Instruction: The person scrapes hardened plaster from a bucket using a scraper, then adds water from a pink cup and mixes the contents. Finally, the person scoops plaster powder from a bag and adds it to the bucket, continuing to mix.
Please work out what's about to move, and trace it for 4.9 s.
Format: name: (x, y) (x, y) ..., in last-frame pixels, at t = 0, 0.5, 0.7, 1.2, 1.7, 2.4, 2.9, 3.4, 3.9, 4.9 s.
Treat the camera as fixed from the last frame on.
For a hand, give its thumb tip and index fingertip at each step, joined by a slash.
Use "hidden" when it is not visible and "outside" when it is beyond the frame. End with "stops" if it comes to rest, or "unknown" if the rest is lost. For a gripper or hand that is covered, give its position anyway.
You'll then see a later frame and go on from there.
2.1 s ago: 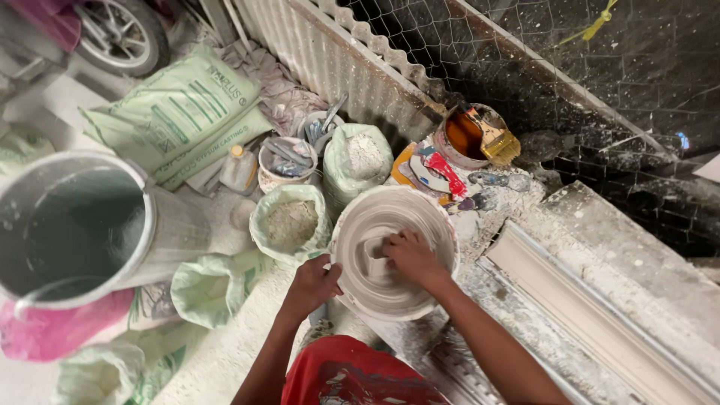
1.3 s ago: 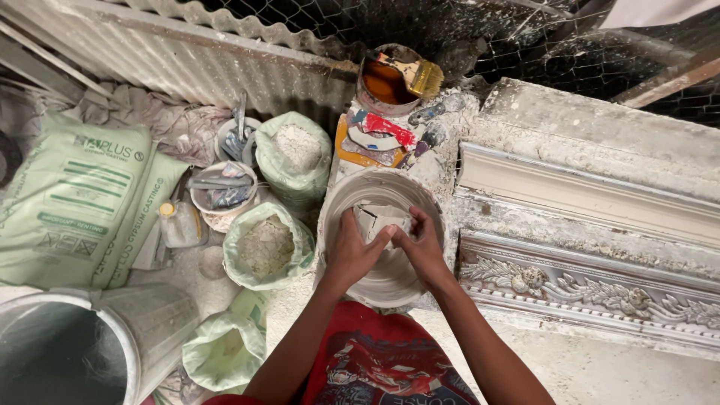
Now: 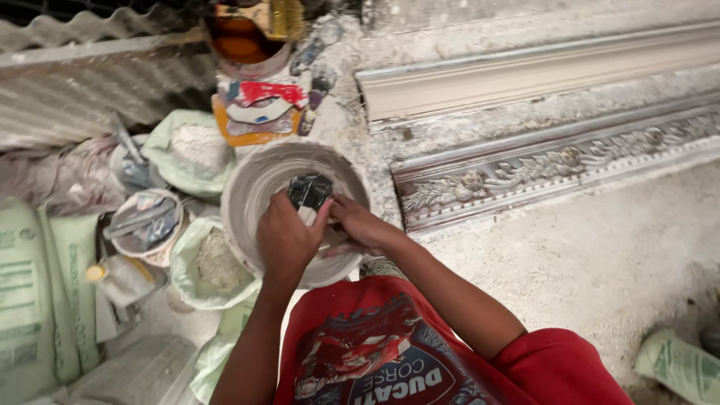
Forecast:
orange plaster mixing bucket: (297, 211) (297, 211) (297, 211) (297, 211) (287, 221) (298, 212) (359, 218) (337, 223) (298, 231) (278, 210)
small black plastic container: (312, 197) (324, 211) (317, 218) (272, 211) (260, 213) (219, 238) (249, 127) (261, 88) stops
left hand: (331, 203)/(289, 190) (302, 202)/(301, 186) (311, 229)/(290, 191) (264, 211)/(246, 184) (208, 214)/(232, 191) (202, 218)/(193, 210) (209, 129)/(233, 123) (265, 180)/(263, 167) (243, 240)/(262, 225) (239, 202)/(209, 187)
right hand: (330, 202)/(323, 198) (319, 239)/(333, 191) (319, 238)/(328, 194) (328, 207)/(324, 190) (335, 202)/(329, 189) (358, 195)/(362, 178) (420, 206)/(424, 189) (404, 199)/(402, 183) (337, 211)/(313, 211) (312, 185)/(320, 155)

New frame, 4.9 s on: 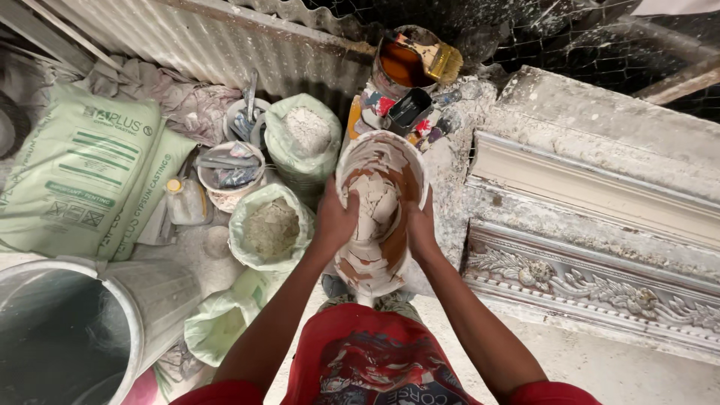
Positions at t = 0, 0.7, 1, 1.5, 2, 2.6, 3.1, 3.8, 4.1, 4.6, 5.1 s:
orange plaster mixing bucket: (379, 211) (375, 205) (376, 204) (387, 210) (382, 211) (416, 234) (412, 232) (411, 230) (398, 209) (382, 197) (378, 204)
purple-handled scraper: (441, 127) (441, 127) (441, 127) (441, 127) (441, 127) (441, 127) (439, 136) (428, 98) (393, 175) (423, 196) (399, 201)
left hand: (354, 190)/(333, 168) (318, 188)/(310, 182) (333, 173)/(323, 150) (355, 212)/(351, 181) (304, 173)/(305, 173) (408, 209)/(405, 178) (425, 173)/(435, 164) (399, 134)/(401, 108) (387, 204)/(372, 193) (403, 212)/(397, 201) (395, 211)/(388, 207)
right hand: (409, 205)/(424, 185) (418, 185)/(426, 173) (424, 212)/(448, 195) (426, 202)/(434, 186) (440, 203)/(456, 185) (465, 221)/(468, 215) (470, 233)/(476, 225) (476, 205)/(463, 195) (444, 155)/(423, 151) (423, 136)/(403, 134) (434, 125)/(393, 138)

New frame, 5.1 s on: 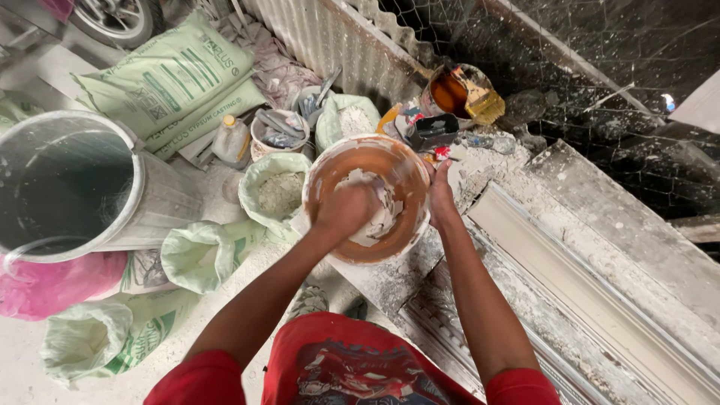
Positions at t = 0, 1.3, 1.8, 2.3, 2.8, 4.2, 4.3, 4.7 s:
orange plaster mixing bucket: (367, 199) (347, 211) (348, 205) (353, 203) (355, 211) (355, 193) stops
purple-handled scraper: (380, 197) (350, 189) (361, 194) (390, 203) (372, 203) (370, 219) (366, 246) (354, 223)
left hand: (376, 209)/(373, 206) (343, 222)/(343, 222) (347, 203)/(348, 202) (376, 212)/(372, 218) (365, 211)/(361, 209) (355, 238)/(353, 235) (344, 238)/(343, 231) (321, 248)/(328, 239)
right hand: (450, 156)/(413, 155) (354, 171)/(342, 154) (355, 160)/(346, 146) (368, 164)/(360, 149) (368, 176)/(355, 159) (387, 154)/(383, 139) (390, 156)/(386, 140) (385, 160)/(379, 143)

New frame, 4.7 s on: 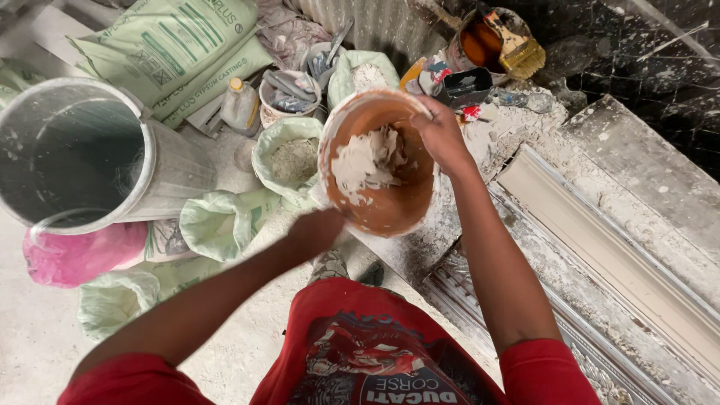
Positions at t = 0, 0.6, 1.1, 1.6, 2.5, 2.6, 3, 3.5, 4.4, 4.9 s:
orange plaster mixing bucket: (378, 162) (374, 161) (374, 164) (373, 165) (391, 154) (389, 159) (401, 170) (493, 231) (278, 142) (304, 111)
purple-handled scraper: (378, 189) (357, 150) (338, 114) (311, 140) (364, 127) (395, 133) (352, 141) (440, 140) stops
left hand: (342, 216)/(349, 207) (305, 153)/(314, 145) (313, 123)/(327, 110) (294, 147)/(294, 143) (366, 148)/(358, 133) (375, 160)/(369, 142) (349, 161)/(344, 146) (421, 155)/(426, 129) (190, 151)/(228, 151) (193, 104)/(160, 37)
right hand: (411, 119)/(404, 99) (402, 116)/(396, 99) (391, 100)/(387, 100) (386, 101)/(385, 105) (442, 95)/(426, 101) (434, 95)/(425, 96) (450, 133)/(452, 122) (536, 273)/(557, 251) (350, 138)/(334, 136) (345, 133)/(329, 120)

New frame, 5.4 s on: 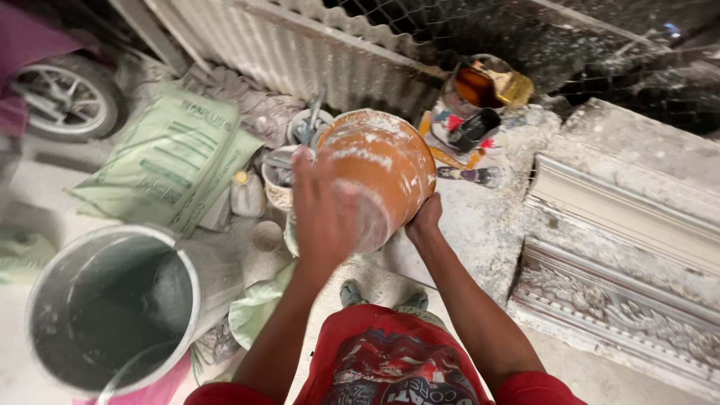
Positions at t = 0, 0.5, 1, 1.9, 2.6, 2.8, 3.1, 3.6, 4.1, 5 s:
orange plaster mixing bucket: (374, 178) (433, 212) (451, 233) (440, 243) (448, 227) (443, 227) (449, 216) (444, 219) (446, 223) (437, 217)
wide paintbrush: (506, 84) (506, 84) (505, 88) (474, 80) (448, 58) (435, 116) (443, 223) (441, 241) (439, 260) (434, 268)
left hand: (349, 197)/(324, 157) (367, 186)/(378, 185) (493, 83)/(473, 78) (469, 82)/(460, 82) (428, 54)/(430, 49) (435, 116)/(427, 93) (448, 222)/(455, 211) (448, 227)/(447, 224) (446, 261)/(444, 248) (437, 262)/(431, 250)
right hand: (432, 188)/(416, 177) (485, 227)/(478, 210) (505, 241)/(499, 225) (492, 248)/(492, 230) (496, 249)/(488, 243) (493, 255)/(489, 244) (480, 266)/(506, 223) (472, 274)/(493, 232) (465, 275)/(500, 246) (442, 273)/(482, 243)

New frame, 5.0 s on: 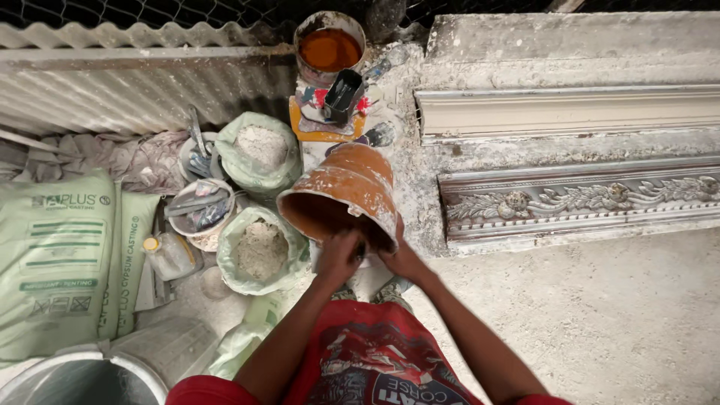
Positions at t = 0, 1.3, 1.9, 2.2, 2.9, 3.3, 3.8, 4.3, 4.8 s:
orange plaster mixing bucket: (342, 198) (346, 209) (349, 209) (355, 213) (359, 208) (355, 206) (353, 197) (347, 188) (346, 189)
wide paintbrush: (360, 249) (341, 219) (337, 251) (349, 235) (355, 203) (387, 203) (365, 222) (376, 217) (366, 220)
left hand: (363, 240)/(353, 231) (340, 223)/(337, 214) (355, 244)/(350, 230) (376, 238)/(373, 229) (386, 204)/(383, 194) (381, 188)/(384, 181) (377, 211)/(380, 210) (368, 215)/(378, 215) (362, 208)/(376, 208)
right hand: (372, 248)/(393, 202) (387, 258)/(399, 204) (387, 257)/(407, 223) (394, 229)/(413, 192) (382, 171)/(373, 155) (370, 158)/(359, 147) (366, 143)/(358, 138) (358, 131)/(357, 130) (359, 130)/(349, 134)

